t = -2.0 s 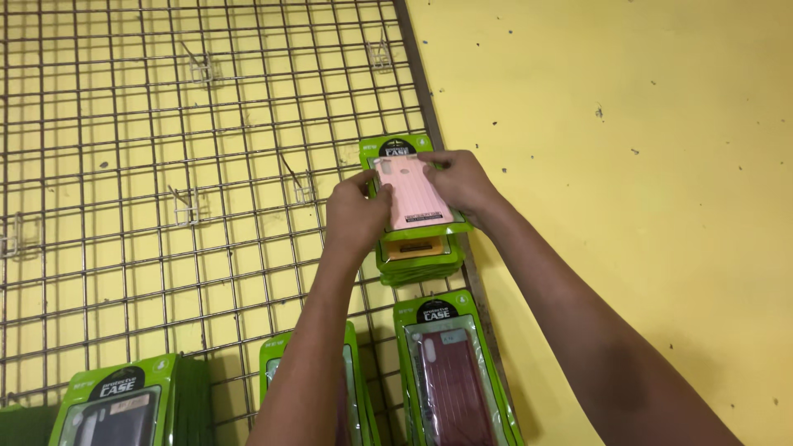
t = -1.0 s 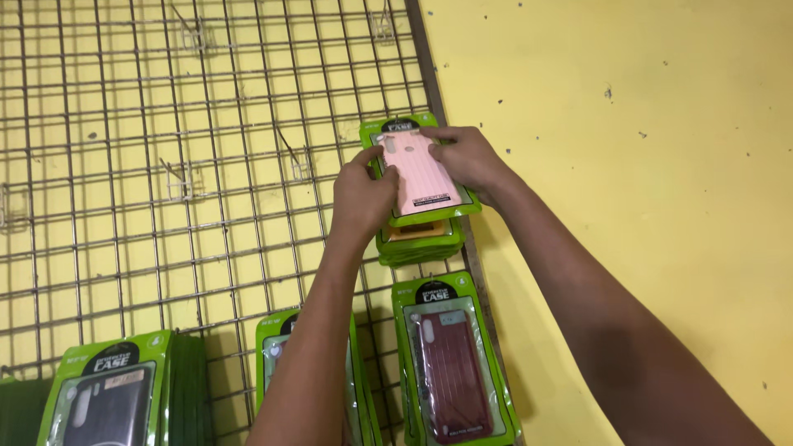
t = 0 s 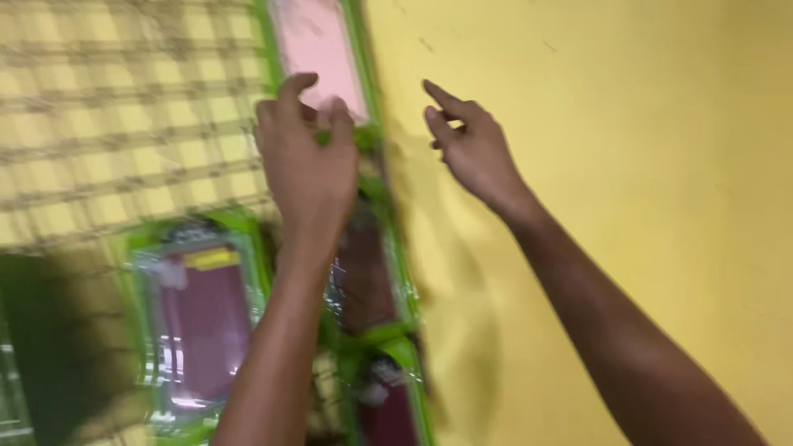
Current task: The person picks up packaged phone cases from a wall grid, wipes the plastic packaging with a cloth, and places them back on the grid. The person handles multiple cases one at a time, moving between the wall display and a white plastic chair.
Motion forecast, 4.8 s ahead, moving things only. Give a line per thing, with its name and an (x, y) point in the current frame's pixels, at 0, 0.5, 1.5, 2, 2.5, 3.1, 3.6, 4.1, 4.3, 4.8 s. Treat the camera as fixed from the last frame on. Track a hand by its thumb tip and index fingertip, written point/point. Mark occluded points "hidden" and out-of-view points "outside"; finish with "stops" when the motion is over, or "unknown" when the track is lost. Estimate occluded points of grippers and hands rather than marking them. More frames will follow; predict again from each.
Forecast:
left hand: (344, 113)/(319, 86) outside outside outside outside outside outside outside outside outside
right hand: (430, 120)/(428, 91) outside outside outside outside outside outside outside outside outside

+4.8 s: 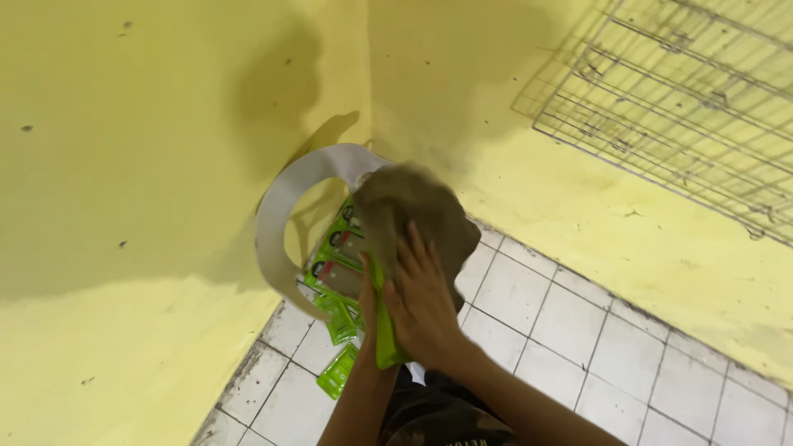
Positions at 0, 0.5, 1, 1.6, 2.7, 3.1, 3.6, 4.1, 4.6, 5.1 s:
pink and purple patterned case in green package: (385, 301) (351, 269) (336, 333) (330, 365) hidden hidden hidden hidden hidden hidden
brown-grey wiping cloth: (419, 229) (419, 275) (413, 263) (382, 270) hidden hidden hidden hidden hidden hidden
left hand: (389, 265)/(407, 246) (329, 274)/(321, 256) (318, 328)/(325, 329) (307, 364)/(318, 363) unknown
right hand: (387, 283)/(384, 240) (398, 290)/(400, 287) (406, 264)/(409, 262) (395, 287)/(397, 278) unknown

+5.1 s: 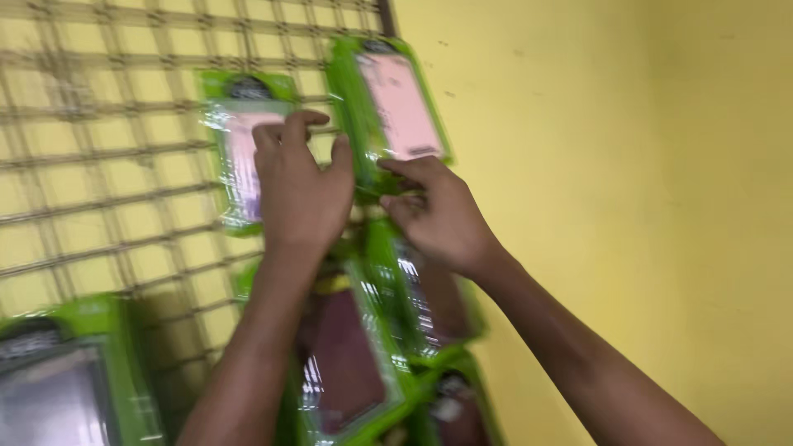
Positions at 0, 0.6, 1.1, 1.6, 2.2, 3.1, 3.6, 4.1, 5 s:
left hand: (346, 144)/(322, 122) outside outside outside outside outside outside outside outside
right hand: (389, 205)/(385, 166) outside unknown

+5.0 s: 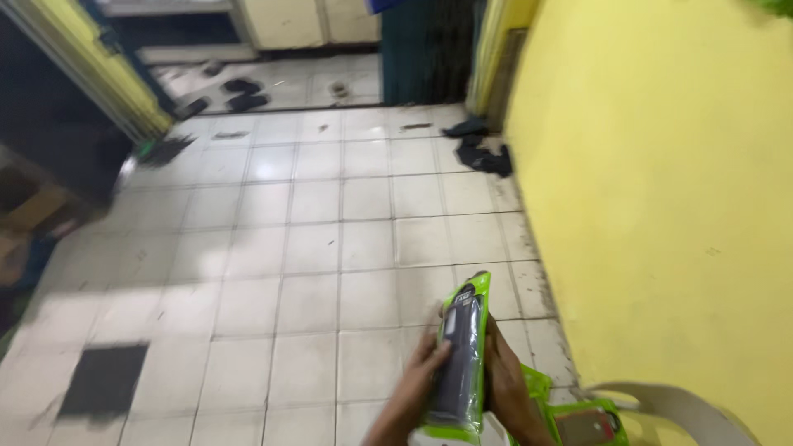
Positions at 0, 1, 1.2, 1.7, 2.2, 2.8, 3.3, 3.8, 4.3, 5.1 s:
black phone case in green package: (460, 359) (334, 301) (369, 304) (337, 298) (351, 314) (383, 319) (318, 308) (339, 365) (372, 314) (451, 404)
brown-grey wiping cloth: (491, 365) (357, 313) (358, 258) (346, 301) (418, 310) (344, 298) (330, 336) (406, 353) (411, 336) (462, 367)
left hand: (447, 341)/(432, 310) (304, 304)/(309, 269) (339, 296)/(366, 265) (311, 304)/(330, 272) (326, 323)/(317, 299) (330, 314)/(355, 284) (278, 322)/(306, 296) (276, 352)/(300, 317) (347, 316)/(373, 292) (444, 357)/(440, 343)
right hand: (490, 340)/(479, 312) (367, 348)/(352, 308) (356, 302)/(339, 263) (366, 340)/(349, 299) (406, 308)/(400, 307) (331, 317)/(297, 288) (345, 374)/(313, 357) (407, 324)/(390, 299) (417, 368)/(407, 324) (463, 384)/(459, 363)

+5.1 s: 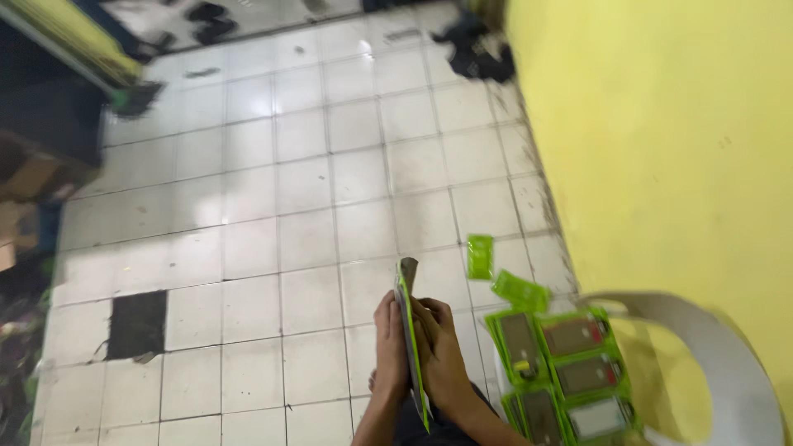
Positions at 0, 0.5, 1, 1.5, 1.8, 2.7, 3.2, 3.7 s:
black phone case in green package: (411, 347) (444, 345) (412, 359) (327, 361) (271, 332) (234, 215) (232, 101) (269, 1)
brown-grey wiping cloth: (415, 310) (559, 345) (588, 353) hidden hidden hidden hidden hidden
left hand: (394, 305)/(393, 290) (440, 328)/(431, 322) (397, 338)/(394, 334) (303, 355)/(305, 351) (246, 329)/(248, 324) (207, 206)/(211, 204) (212, 89)/(216, 90) outside
right hand: (416, 327)/(412, 306) (555, 355)/(557, 360) (555, 342)/(566, 335) (368, 277)/(360, 260) (275, 292)/(261, 271) (224, 166)/(195, 160) (247, 63)/(239, 53) outside

